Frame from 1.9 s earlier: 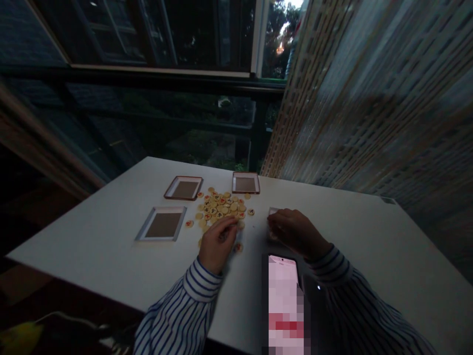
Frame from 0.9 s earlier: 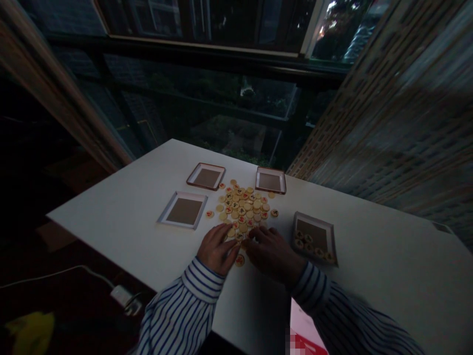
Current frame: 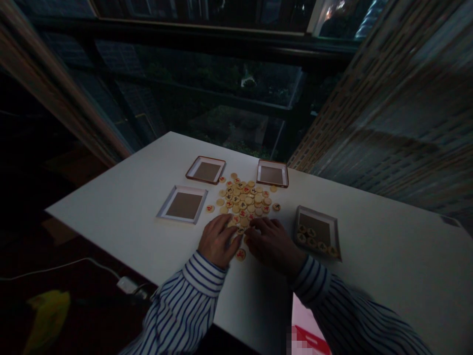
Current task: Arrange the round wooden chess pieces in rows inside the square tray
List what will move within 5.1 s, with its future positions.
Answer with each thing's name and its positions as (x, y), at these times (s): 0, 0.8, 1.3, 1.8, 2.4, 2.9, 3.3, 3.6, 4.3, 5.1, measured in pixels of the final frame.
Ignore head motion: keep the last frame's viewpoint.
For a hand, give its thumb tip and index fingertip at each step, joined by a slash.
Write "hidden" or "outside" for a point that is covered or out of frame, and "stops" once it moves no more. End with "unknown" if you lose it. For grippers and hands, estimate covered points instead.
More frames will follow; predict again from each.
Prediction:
round wooden chess piece: hidden hidden hidden (241, 225) (245, 224) (256, 226) (275, 226) (287, 226) (315, 222) (317, 227)
left hand: (238, 236)/(238, 227) (241, 233)/(240, 224) (242, 234)/(240, 225) (243, 230)/(241, 221) (247, 228)/(244, 220) (258, 229)/(256, 221) (280, 229)/(277, 221) (291, 230)/(288, 221) (317, 229)/(313, 220) (320, 233)/(320, 225)
right hand: (251, 241)/(247, 236) (254, 239)/(248, 230) (255, 239)/(249, 229) (256, 234)/(250, 226) (262, 228)/(256, 222) (280, 223)/(273, 216) (300, 223)/(291, 215) (313, 223)/(302, 216) (334, 223)/(326, 221) (330, 230)/(326, 230)

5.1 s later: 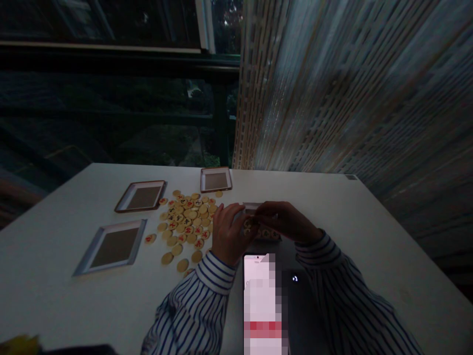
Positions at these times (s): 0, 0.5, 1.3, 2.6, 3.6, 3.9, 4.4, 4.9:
left hand: (253, 224)/(251, 217) (251, 224)/(252, 217) (244, 218)/(245, 215) (239, 218)/(240, 213) (241, 226)/(245, 219) stops
right hand: (256, 220)/(255, 220) (258, 218)/(254, 220) (254, 221)/(248, 217) (256, 221)/(253, 216) (267, 224)/(265, 223) stops

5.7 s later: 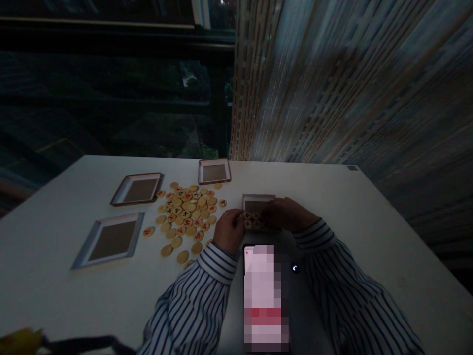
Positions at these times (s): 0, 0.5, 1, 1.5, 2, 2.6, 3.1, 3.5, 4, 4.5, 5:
right hand: (268, 217)/(266, 219) (268, 217)/(267, 218) (271, 211)/(268, 211) (278, 210)/(273, 208) (278, 210)/(275, 210) (279, 208)/(275, 207) (276, 206)/(275, 206) (277, 210)/(272, 207) (289, 216)/(285, 210) (284, 222)/(280, 215) (283, 223)/(278, 217)

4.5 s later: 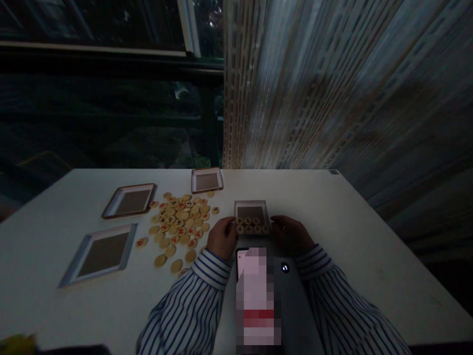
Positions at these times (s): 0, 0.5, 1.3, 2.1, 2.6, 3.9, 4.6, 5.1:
left hand: (233, 225)/(236, 219) (234, 226)/(236, 219) (234, 225)/(237, 219) (236, 228)/(238, 221) (217, 231)/(219, 223) (158, 226)/(159, 220) stops
right hand: (274, 225)/(270, 219) (273, 227)/(269, 221) (274, 225)/(270, 220) (276, 222)/(272, 218) (273, 217)/(269, 212) (208, 219)/(204, 215) (183, 226)/(184, 220) (181, 227)/(182, 220)

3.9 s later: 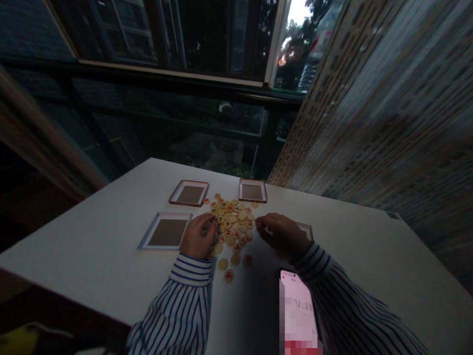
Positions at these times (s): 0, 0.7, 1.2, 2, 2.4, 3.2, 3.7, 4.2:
round wooden chess piece: hidden hidden hidden (233, 221) (242, 220) (263, 225) (273, 229) (285, 232)
left hand: (214, 223)/(214, 218) (213, 225)/(216, 220) (213, 225)/(215, 219) (212, 224)/(214, 219) (215, 223)/(217, 218) (251, 229)/(251, 221) (267, 230)/(267, 224) (284, 234)/(283, 229)
right hand: (260, 229)/(255, 224) (232, 228)/(231, 223) (229, 229)/(228, 223) (233, 227)/(231, 218) (243, 225)/(241, 216) (264, 232)/(260, 220) (274, 235)/(270, 224) (287, 240)/(283, 230)

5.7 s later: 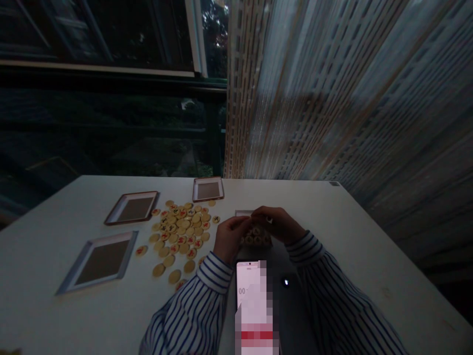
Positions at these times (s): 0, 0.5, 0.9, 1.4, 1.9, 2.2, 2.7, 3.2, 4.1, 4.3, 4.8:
round wooden chess piece: (253, 220) (251, 224) (250, 224) (251, 223) (251, 223) (255, 224) (260, 224) (261, 225) (263, 229) stops
left hand: (251, 221)/(251, 219) (249, 224)/(249, 222) (247, 223)/(247, 222) (248, 224)/(249, 223) (244, 223)/(245, 222) (235, 222)/(236, 219) (234, 226)/(235, 218) stops
right hand: (255, 221)/(252, 221) (256, 225)/(250, 224) (252, 230)/(248, 224) (252, 231)/(250, 225) (254, 229)/(251, 224) (256, 227)/(253, 222) (261, 226)/(258, 221) (264, 226)/(258, 222) (267, 233)/(263, 229) stops

